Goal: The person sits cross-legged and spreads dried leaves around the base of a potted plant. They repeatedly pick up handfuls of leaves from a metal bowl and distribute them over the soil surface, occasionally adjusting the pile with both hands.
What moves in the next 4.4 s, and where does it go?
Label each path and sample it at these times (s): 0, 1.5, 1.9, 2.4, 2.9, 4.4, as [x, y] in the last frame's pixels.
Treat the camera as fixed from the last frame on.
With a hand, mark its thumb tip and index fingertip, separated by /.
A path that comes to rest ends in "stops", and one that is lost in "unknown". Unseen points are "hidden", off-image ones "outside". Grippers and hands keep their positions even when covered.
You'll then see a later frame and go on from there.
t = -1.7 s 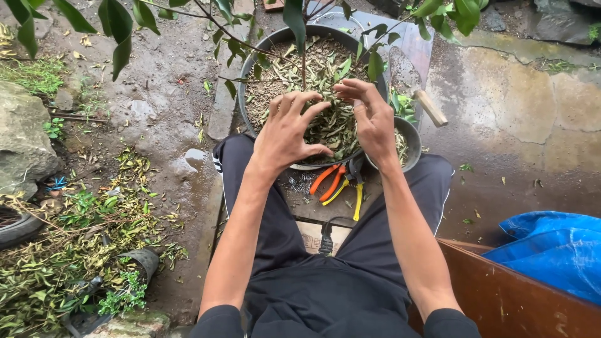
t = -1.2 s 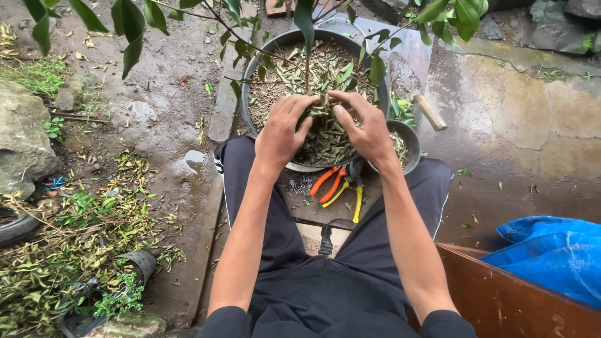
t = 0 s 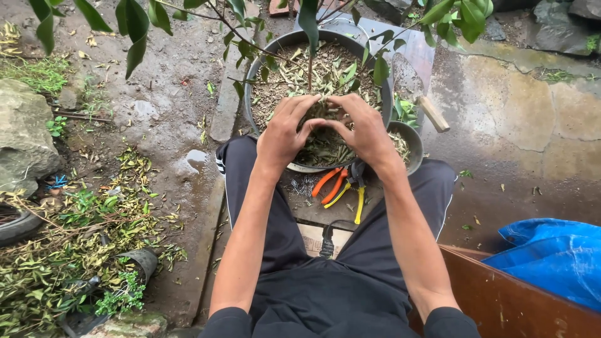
bunch of dried leaves: [325, 122] [319, 117] [316, 123] [312, 120] [311, 124] [322, 125]
left hand: [323, 120]/[320, 96] [304, 108]/[312, 93] [307, 105]/[310, 92] [301, 105]/[312, 89] [307, 108]/[309, 90] [322, 114]/[322, 99]
right hand: [328, 125]/[327, 99] [331, 110]/[329, 94] [324, 125]/[320, 109] [322, 126]/[318, 109] [312, 131]/[315, 106] [332, 112]/[327, 107]

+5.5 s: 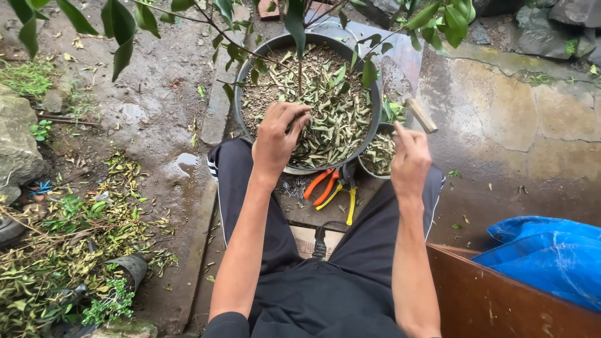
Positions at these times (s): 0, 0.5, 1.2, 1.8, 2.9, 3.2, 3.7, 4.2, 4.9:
bunch of dried leaves: [313, 133] [314, 133] [307, 127] [310, 126] [302, 124] [302, 129] [299, 136] stops
left hand: [309, 116]/[311, 110] [309, 115]/[310, 107] [296, 104]/[295, 100] [292, 105]/[294, 100] [281, 109]/[285, 101] [282, 110]/[286, 100] [300, 92]/[302, 85] [299, 91]/[304, 87] [299, 89]/[301, 83]
right hand: [397, 137]/[397, 122] [335, 138]/[336, 121] [307, 124]/[308, 113] [317, 110]/[309, 101] [298, 95]/[304, 81] [303, 97]/[305, 83] [304, 96]/[303, 81] [313, 87]/[305, 83] [311, 93]/[313, 94]

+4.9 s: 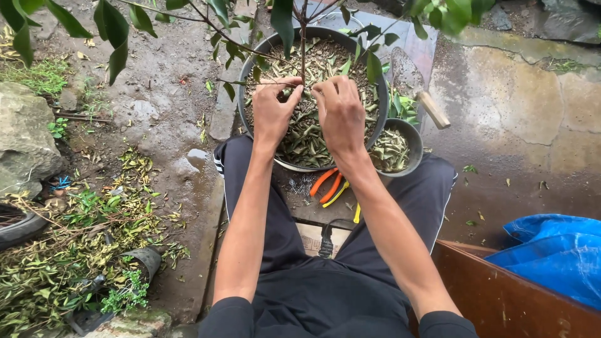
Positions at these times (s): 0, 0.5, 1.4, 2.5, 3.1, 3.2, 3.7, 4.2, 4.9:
bunch of dried leaves: [303, 135] [303, 135] [303, 135] [303, 135] [303, 135] [303, 135] [296, 133] [290, 135] [296, 126]
left hand: [302, 87]/[304, 80] [302, 86]/[305, 79] [303, 85]/[305, 78] [302, 87]/[305, 83] [301, 85]/[304, 82] [301, 84]/[304, 81] [283, 94]/[278, 87] [267, 129]/[276, 110] [250, 187]/[262, 176]
right hand: [315, 90]/[317, 91] [312, 101]/[309, 95] [303, 108]/[304, 92] [313, 95]/[307, 86] [325, 97]/[311, 87] [327, 101]/[316, 87] [304, 126]/[305, 114] [301, 145]/[293, 124] [291, 136]/[290, 127]

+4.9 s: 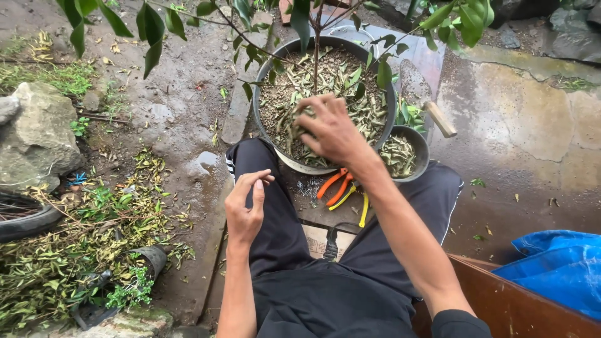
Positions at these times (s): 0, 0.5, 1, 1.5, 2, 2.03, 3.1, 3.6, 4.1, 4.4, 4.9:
bunch of dried leaves: [305, 124] [317, 132] [314, 127] [318, 125] [326, 128] [326, 128] [325, 125] [320, 127] [317, 129] [317, 128] [315, 125]
left hand: [259, 180]/[271, 170] [309, 143]/[298, 115] [313, 118]/[311, 114] [307, 121]/[306, 118] [317, 161]/[319, 131] [316, 162]/[319, 133] [312, 105]/[306, 101] [319, 111]/[318, 109] [313, 110]/[317, 102] [312, 110]/[316, 106] [308, 105]/[312, 100]
right hand: [300, 136]/[299, 128] [324, 147]/[312, 116] [322, 138]/[323, 114] [340, 127]/[342, 107] [352, 135]/[351, 115] [354, 137]/[354, 118] [345, 124]/[342, 112] [331, 124]/[327, 101] [319, 156]/[324, 114] [328, 129]/[327, 110] [318, 125]/[317, 108]

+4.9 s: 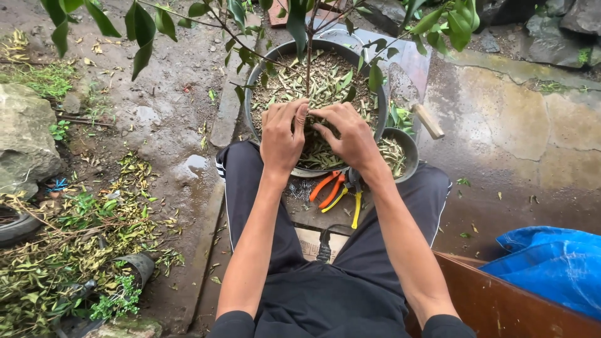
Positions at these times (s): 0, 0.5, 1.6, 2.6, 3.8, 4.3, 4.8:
left hand: [305, 108]/[308, 102] [298, 107]/[307, 102] [300, 135]/[297, 116] [301, 116]/[317, 112] [311, 116]/[311, 106] [320, 130]/[315, 106] [304, 112]/[307, 103]
right hand: [314, 127]/[312, 111] [314, 129]/[313, 117] [319, 122]/[320, 105] [329, 123]/[325, 111] [326, 122]/[328, 96] [330, 110]/[330, 93] [317, 130]/[314, 115]

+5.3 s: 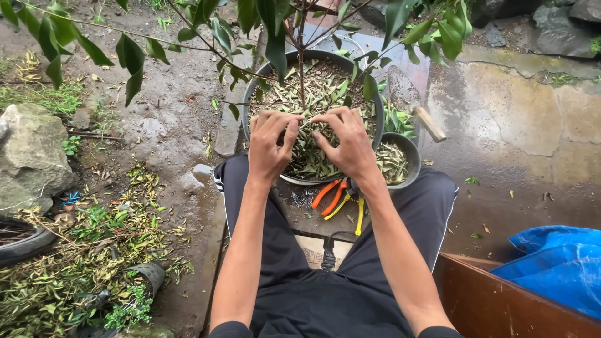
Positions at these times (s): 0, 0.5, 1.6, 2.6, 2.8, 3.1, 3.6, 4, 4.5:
bunch of dried leaves: [306, 137] [313, 137] [316, 140] [318, 134] [307, 134] [308, 138] [308, 140] [305, 138] [311, 136]
left hand: [296, 122]/[305, 120] [280, 152]/[308, 143] [312, 135]/[312, 134] [307, 125]/[305, 115] [297, 128]/[302, 113] [284, 162]/[297, 152] [285, 185]/[304, 174] [295, 147]/[296, 128] [303, 135]/[306, 127]
right hand: [315, 132]/[313, 119] [321, 126]/[316, 120] [321, 132]/[323, 135] [334, 116]/[334, 111] [314, 134]/[315, 117] [315, 136]/[312, 123] [318, 141]/[312, 132] [314, 140]/[313, 126] [319, 136]/[319, 125]

